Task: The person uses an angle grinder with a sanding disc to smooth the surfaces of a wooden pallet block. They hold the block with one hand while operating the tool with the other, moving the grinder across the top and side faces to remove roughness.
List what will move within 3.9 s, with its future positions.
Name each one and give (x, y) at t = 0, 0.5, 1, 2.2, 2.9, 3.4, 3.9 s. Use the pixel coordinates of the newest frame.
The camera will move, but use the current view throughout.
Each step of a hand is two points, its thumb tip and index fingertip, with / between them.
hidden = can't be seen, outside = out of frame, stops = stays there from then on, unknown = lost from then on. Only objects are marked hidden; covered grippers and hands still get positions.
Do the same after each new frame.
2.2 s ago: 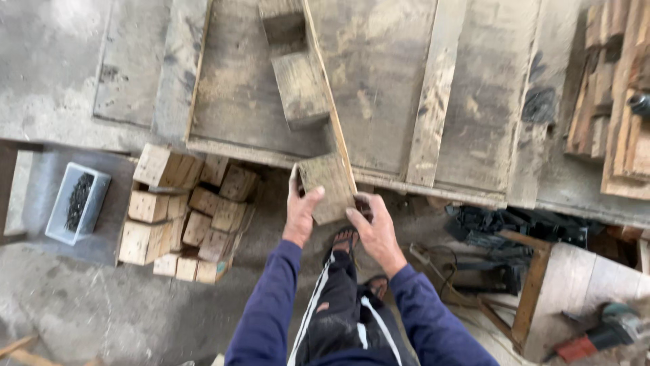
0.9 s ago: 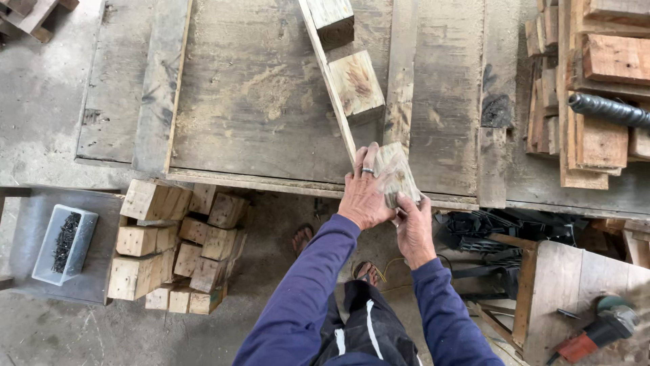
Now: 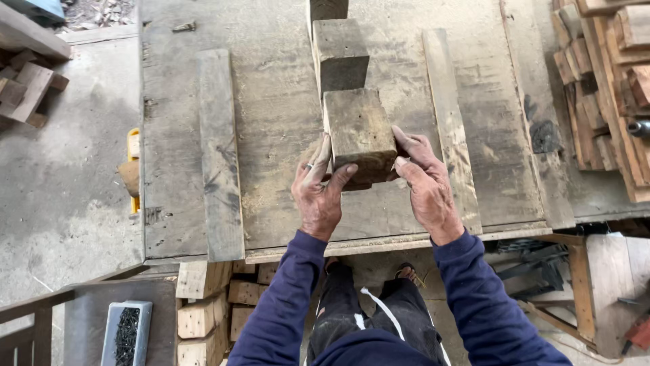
wooden pallet plank with three blocks: (341, 59) (325, 61) (349, 94) (303, 244) (307, 185) (276, 170) (332, 136)
left hand: (355, 167)/(327, 134) (319, 167)/(297, 156) (387, 102)/(325, 76) (322, 272)/(294, 225) (315, 175)/(305, 143) (264, 147)/(259, 135) (340, 157)/(350, 160)
right hand: (399, 163)/(392, 131) (350, 187)/(347, 155) (383, 226)/(379, 209) (471, 222)/(447, 180) (421, 216)/(413, 203) (363, 222)/(365, 202) (349, 109)/(362, 93)

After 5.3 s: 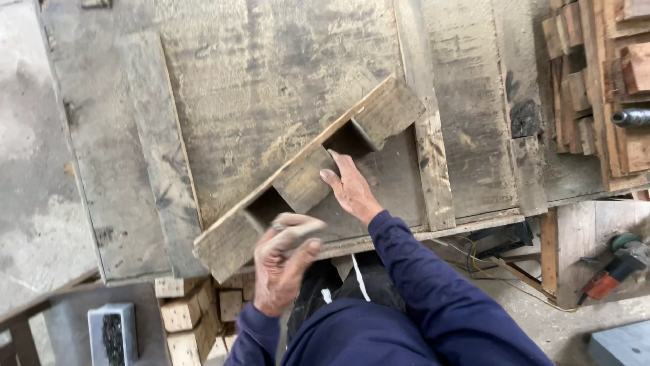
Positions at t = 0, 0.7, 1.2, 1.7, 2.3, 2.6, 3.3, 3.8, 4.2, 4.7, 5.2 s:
wooden pallet plank with three blocks: (305, 177) (428, 117) stops
angle grinder with sanding disc: (616, 269) (616, 269) (616, 269) (616, 269) (638, 303) outside (632, 307) (551, 231) (470, 187) (414, 179) (415, 176)
left hand: (321, 242)/(317, 220) outside outside outside (609, 335)/(599, 320) (612, 330)/(601, 312) outside/(628, 346) (543, 302)/(546, 275) (492, 235)/(458, 214) (436, 184)/(431, 179) (431, 179)/(429, 175)
right hand: (323, 172)/(331, 150) (422, 306)/(419, 287) (514, 352)/(511, 335) (620, 365)/(614, 356) (615, 306)/(639, 316) (635, 316)/(634, 317) (608, 325)/(610, 314) (526, 256)/(534, 239) (467, 219)/(473, 195) (426, 216)/(432, 178) (424, 214)/(436, 174)

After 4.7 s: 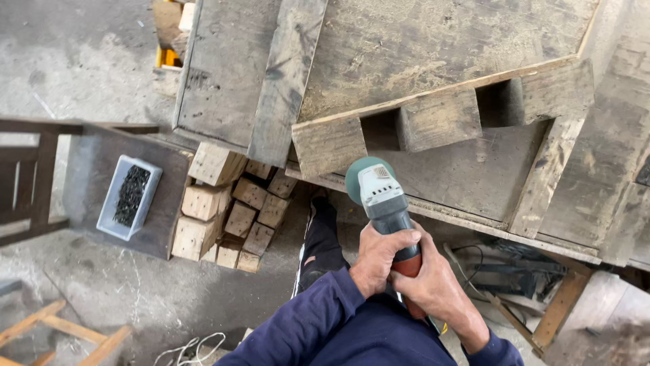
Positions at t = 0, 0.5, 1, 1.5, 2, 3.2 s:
angle grinder with sanding disc: (389, 219) (389, 209) (385, 197) (387, 184) (394, 174) (390, 137)
left hand: (416, 234)/(411, 223) (412, 227)/(410, 218) (411, 216)/(409, 207) (412, 202)/(412, 195) (422, 191)/(420, 185) (422, 141)/(417, 137)
right hand: (392, 274)/(412, 220) (390, 273)/(419, 217) (389, 261)/(415, 210) (399, 255)/(415, 193) (416, 242)/(420, 181) (426, 195)/(419, 133)

